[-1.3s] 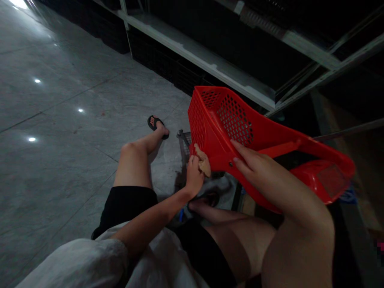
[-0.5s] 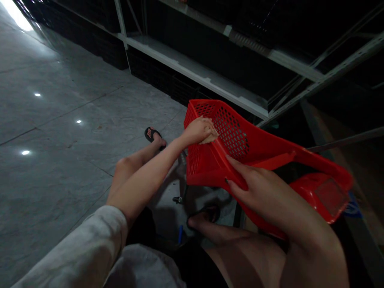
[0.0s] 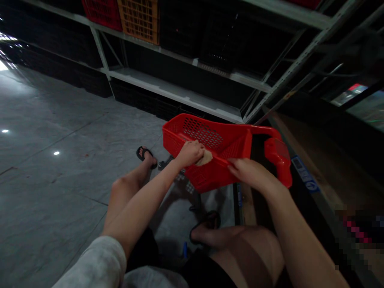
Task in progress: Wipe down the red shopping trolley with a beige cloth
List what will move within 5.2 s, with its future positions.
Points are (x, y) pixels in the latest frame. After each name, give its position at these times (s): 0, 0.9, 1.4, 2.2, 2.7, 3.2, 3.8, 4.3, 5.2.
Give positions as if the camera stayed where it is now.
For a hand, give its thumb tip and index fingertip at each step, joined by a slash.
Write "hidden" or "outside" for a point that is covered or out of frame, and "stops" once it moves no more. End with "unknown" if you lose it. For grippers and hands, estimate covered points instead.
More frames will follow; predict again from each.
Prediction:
red shopping trolley: (222, 150) (216, 149) (221, 141) (217, 138) (217, 138) (219, 136) (219, 135) stops
beige cloth: (205, 158) (183, 161) (200, 152) (192, 149) (256, 152) (206, 154) (199, 160) (224, 159) (219, 170)
left hand: (204, 151)/(203, 150) (182, 160)/(179, 156) (203, 148)/(196, 144) (187, 142)/(183, 144) (189, 146)/(182, 149) (189, 145)/(183, 148) (198, 147)/(199, 144) (204, 146)/(207, 144) (201, 147)/(206, 143)
right hand: (227, 167)/(224, 165) (231, 151)/(232, 158) (230, 144)/(228, 149) (197, 149)/(191, 145) (249, 155)/(255, 149) (209, 154)/(207, 150) (205, 160)/(202, 153) (225, 166)/(226, 157) (218, 165)/(222, 167)

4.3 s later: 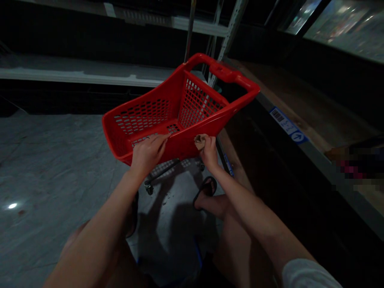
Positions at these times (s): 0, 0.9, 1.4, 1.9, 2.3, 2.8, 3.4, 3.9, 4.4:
red shopping trolley: (175, 116) (176, 115) (172, 115) (166, 112) (161, 111) (162, 112) (163, 110) (163, 109) (165, 106)
beige cloth: (200, 142) (199, 155) (175, 144) (205, 121) (150, 156) (164, 146) (151, 159) (162, 130) (150, 160)
left hand: (165, 142)/(169, 135) (162, 144)/(168, 135) (139, 148)/(142, 146) (140, 150)/(145, 141) (142, 151)/(149, 145) (140, 151)/(148, 143) (141, 145)/(145, 146) (141, 141)/(143, 147) (148, 135)/(149, 142)
right hand: (204, 150)/(201, 138) (197, 151)/(202, 151) (165, 149)/(175, 139) (197, 125)/(208, 120) (146, 166)/(145, 156) (158, 154)/(161, 147) (149, 163)/(148, 157) (163, 141)/(161, 131) (152, 161)/(148, 155)

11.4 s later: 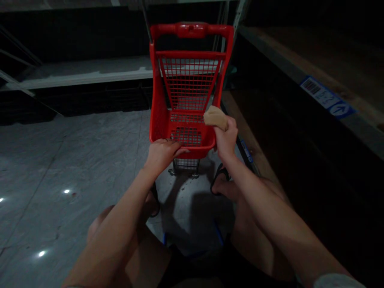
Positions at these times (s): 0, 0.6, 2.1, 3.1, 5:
red shopping trolley: (188, 100) (170, 92) (151, 91) (146, 92) (144, 95)
beige cloth: (215, 119) (191, 150) (185, 141) (203, 118) hidden
left hand: (186, 150)/(179, 149) (181, 135)/(173, 138) (172, 135)/(177, 130) (166, 136)/(176, 131) (187, 143)/(189, 131)
right hand: (212, 127)/(217, 119) (199, 139)/(201, 135) (191, 133)/(193, 133) (206, 121)/(208, 117) unknown

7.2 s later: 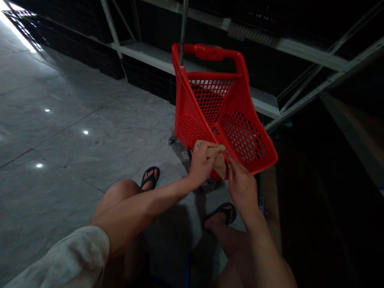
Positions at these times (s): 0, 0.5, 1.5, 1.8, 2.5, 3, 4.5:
red shopping trolley: (219, 118) (221, 123) (229, 131) (228, 131) (228, 128) (228, 124) (226, 122)
beige cloth: (218, 158) (226, 173) (181, 111) (221, 157) (210, 157) (213, 178) (223, 183)
left hand: (215, 154)/(217, 151) (228, 176)/(231, 171) (177, 106)/(178, 102) (221, 158)/(225, 156) (207, 151)/(213, 148) (211, 170)/(216, 169) (225, 187)/(225, 190)
right hand: (230, 166)/(224, 159) (232, 161)/(227, 156) (243, 153)/(239, 157) (244, 154)/(241, 160) (240, 157)/(237, 152) (235, 156)/(230, 148) (252, 166)/(241, 164)

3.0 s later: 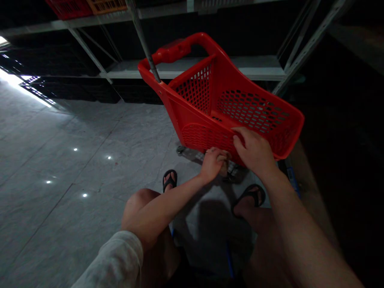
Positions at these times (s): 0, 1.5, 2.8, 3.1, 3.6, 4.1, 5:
red shopping trolley: (219, 108) (216, 107) (221, 103) (215, 103) (209, 106) (207, 107) (209, 116)
beige cloth: (224, 166) (236, 168) (218, 144) (222, 142) (213, 139) (199, 154) (210, 150)
left hand: (219, 158)/(224, 156) (239, 171)/(240, 174) (215, 145)/(218, 141) (219, 143)/(219, 142) (208, 139)/(211, 138) (200, 153)/(202, 154) (208, 156)/(207, 154)
right hand: (235, 138)/(229, 130) (257, 142)/(246, 144) (242, 131)/(230, 130) (233, 131)/(224, 125) (235, 133)/(226, 128) (225, 128)/(224, 128) (217, 134)/(214, 134)

